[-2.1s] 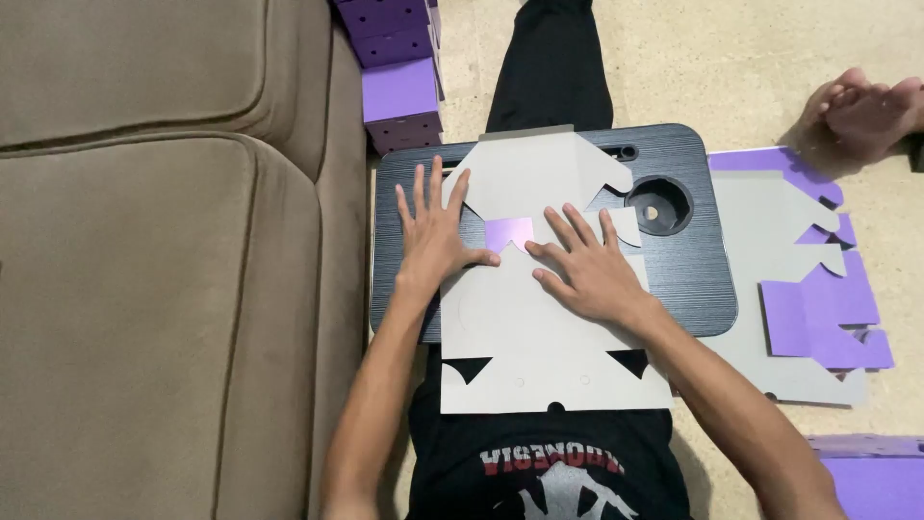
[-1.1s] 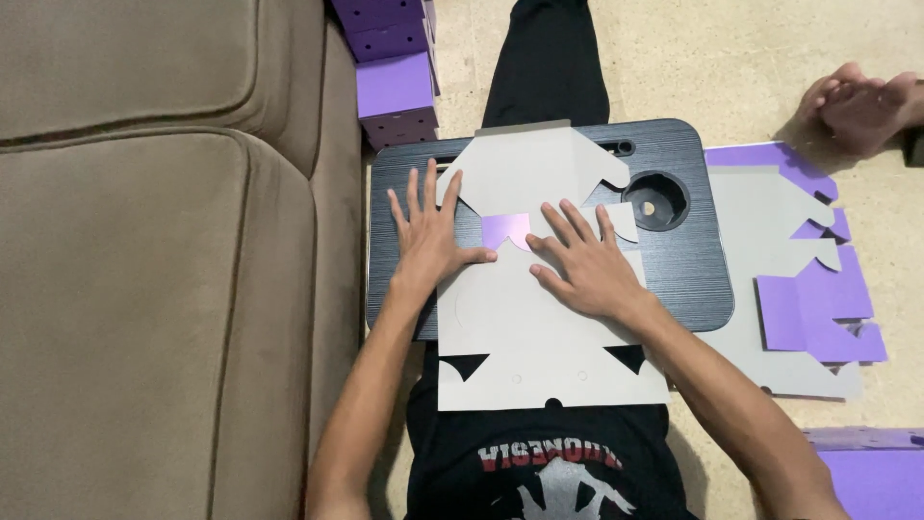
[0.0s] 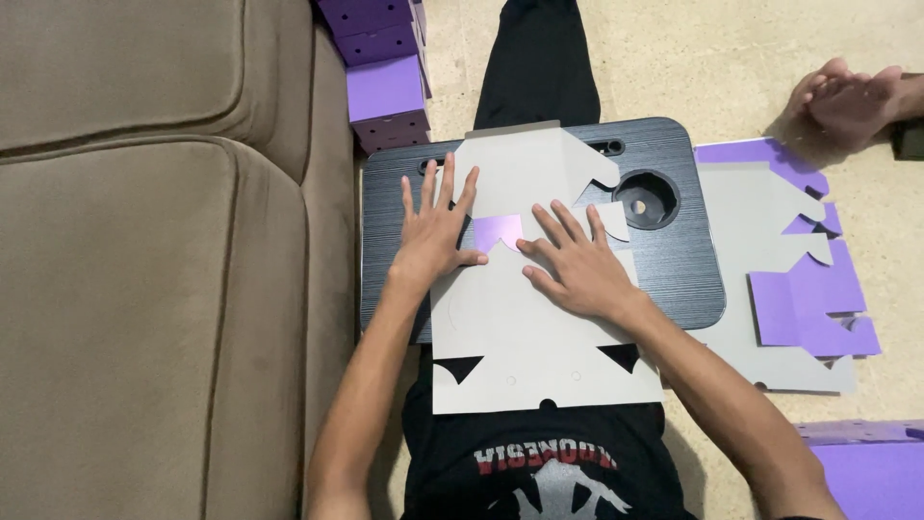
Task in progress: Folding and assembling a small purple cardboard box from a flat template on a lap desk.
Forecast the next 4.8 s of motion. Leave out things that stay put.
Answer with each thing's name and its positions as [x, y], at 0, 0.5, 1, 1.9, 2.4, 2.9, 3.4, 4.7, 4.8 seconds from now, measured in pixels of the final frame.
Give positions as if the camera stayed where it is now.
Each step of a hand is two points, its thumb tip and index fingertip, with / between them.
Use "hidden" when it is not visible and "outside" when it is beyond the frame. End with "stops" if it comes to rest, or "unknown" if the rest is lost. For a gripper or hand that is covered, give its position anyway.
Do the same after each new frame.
grey and purple cardboard box template: [534, 263] [533, 263] [527, 250] [521, 240] [520, 240] [530, 240] stops
left hand: [486, 265]/[478, 170] [485, 257]/[458, 174] [487, 273]/[482, 231] [579, 338]/[579, 287] [563, 318]/[570, 264] [575, 313]/[581, 264] [570, 307]/[567, 241] [558, 272]/[570, 235] [560, 275]/[570, 235]
right hand: [523, 271]/[524, 252] [521, 271]/[523, 232] [517, 259]/[517, 223] [604, 275]/[632, 233] [612, 277]/[636, 237] [629, 277]/[610, 265] [577, 314]/[577, 270] [582, 299]/[598, 224] [585, 318]/[597, 239]

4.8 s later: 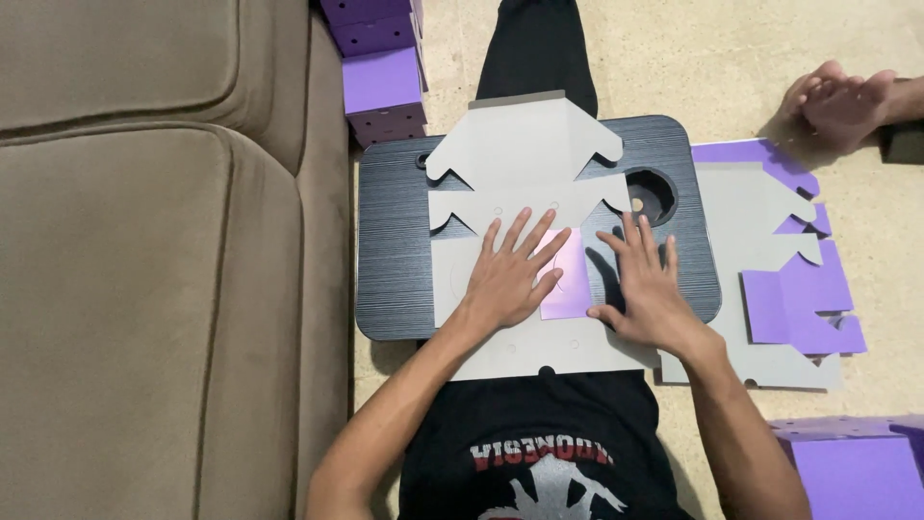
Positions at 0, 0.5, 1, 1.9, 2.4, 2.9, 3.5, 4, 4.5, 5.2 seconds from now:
left hand: [561, 270]/[571, 230] [575, 309]/[569, 235] [577, 319]/[565, 233] [572, 297]/[564, 232] [571, 303]/[568, 234] [556, 275]/[569, 233] [567, 306]/[573, 241] [559, 272]/[563, 228] [533, 251]/[536, 205] [549, 285]/[560, 248]
right hand: [585, 313]/[598, 235] [585, 277]/[608, 204] [576, 230]/[611, 170] [574, 291]/[602, 213] [570, 232]/[601, 172] [579, 319]/[609, 232] [569, 232]/[617, 162] [572, 300]/[606, 221] [497, 369]/[485, 335] [528, 298]/[541, 243]

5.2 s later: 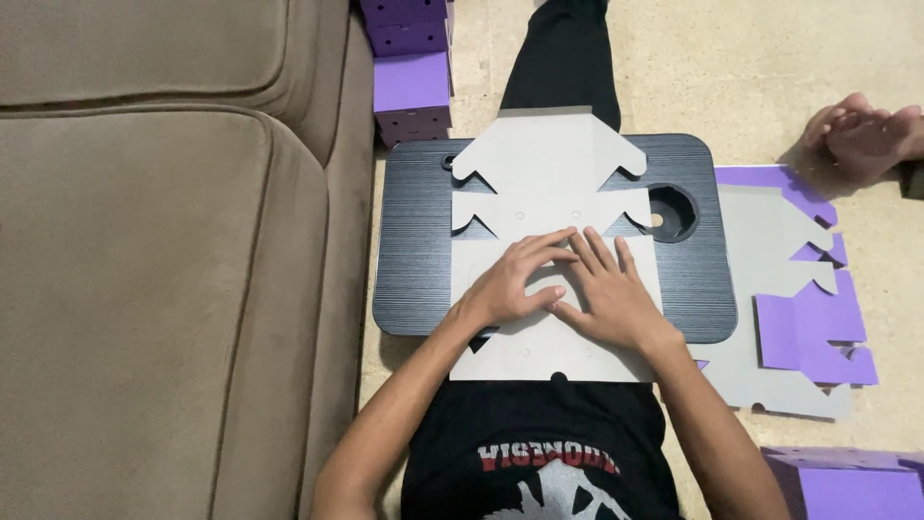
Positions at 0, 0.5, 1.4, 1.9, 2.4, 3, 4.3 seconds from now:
left hand: [567, 292]/[578, 257] [538, 279]/[550, 264] [498, 289]/[507, 243] [525, 293]/[514, 243] [504, 272]/[512, 244] [510, 300]/[509, 246] [513, 335]/[507, 247]
right hand: [543, 304]/[559, 252] [544, 298]/[551, 251] [547, 293]/[544, 249] [543, 288]/[542, 240] [525, 308]/[532, 257] [529, 295]/[531, 252] [532, 280]/[533, 240]

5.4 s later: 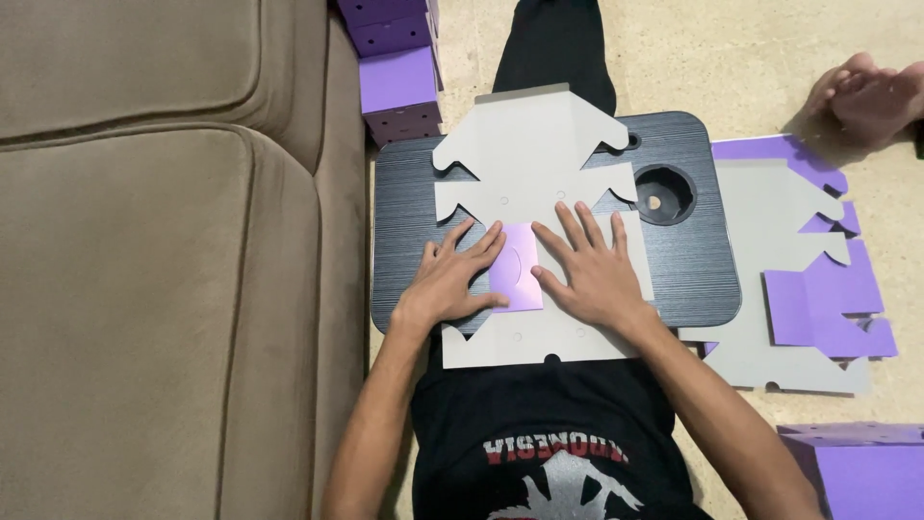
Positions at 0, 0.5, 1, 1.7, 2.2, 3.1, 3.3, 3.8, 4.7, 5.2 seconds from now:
left hand: [511, 309]/[505, 237] [501, 271]/[508, 238] [512, 326]/[510, 235] [515, 401]/[519, 299] [490, 338]/[489, 285] [518, 312]/[503, 240] [514, 298]/[507, 241] [511, 283]/[527, 256] stops
right hand: [530, 267]/[532, 226] [531, 268]/[533, 226] [535, 263]/[533, 227] [564, 251]/[549, 228] [601, 220]/[566, 218] [615, 241]/[622, 244] [586, 297]/[583, 285] [587, 308]/[592, 241] [515, 318]/[527, 222] [563, 309]/[563, 213]

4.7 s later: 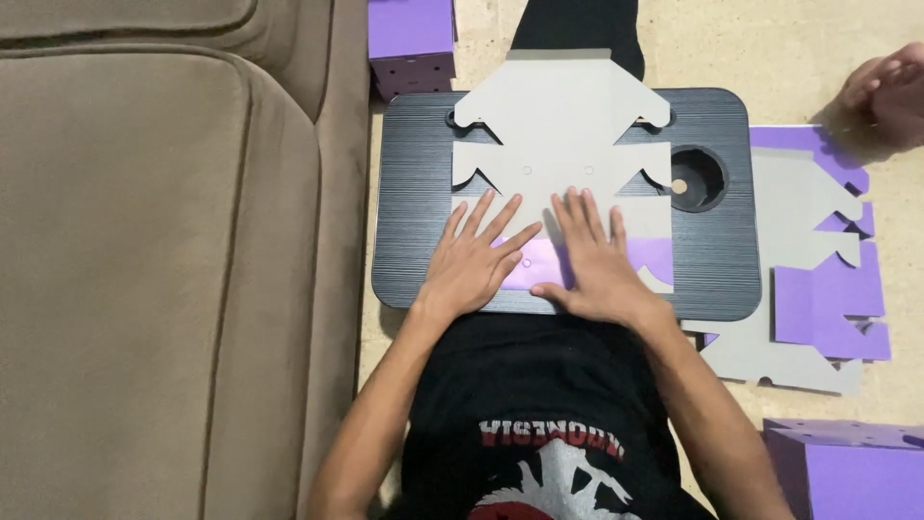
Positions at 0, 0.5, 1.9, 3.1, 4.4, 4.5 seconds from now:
right hand: [527, 298]/[550, 197] [577, 293]/[590, 190] [546, 294]/[551, 198] [554, 294]/[555, 199] [515, 294]/[520, 208] [507, 293]/[510, 208]

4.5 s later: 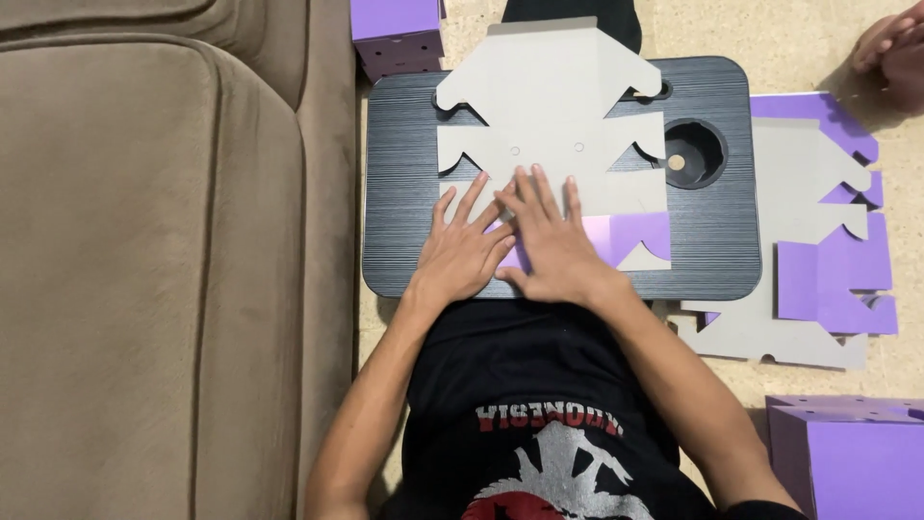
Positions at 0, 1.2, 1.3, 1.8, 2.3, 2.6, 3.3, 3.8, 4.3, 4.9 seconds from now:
grey and purple cardboard box template: [550, 175] [547, 178] [548, 177] [553, 179] [560, 171] [590, 173] [616, 199] [618, 197] [604, 198] [605, 203]
left hand: [513, 242]/[522, 225] [536, 268]/[501, 197] [522, 263]/[477, 198] [509, 270]/[502, 261] [518, 272]/[492, 245] [513, 262]/[475, 228] [493, 251]/[473, 191] [487, 305]/[489, 257] [475, 296]/[474, 273] [473, 274]/[468, 269]
right hand: [498, 279]/[498, 191] [586, 274]/[599, 200] [586, 274]/[600, 209] [604, 268]/[612, 217] [582, 299]/[588, 259] [520, 314]/[511, 297] [497, 287]/[493, 232] [496, 286]/[486, 236] [483, 282]/[471, 236] [511, 278]/[502, 231]

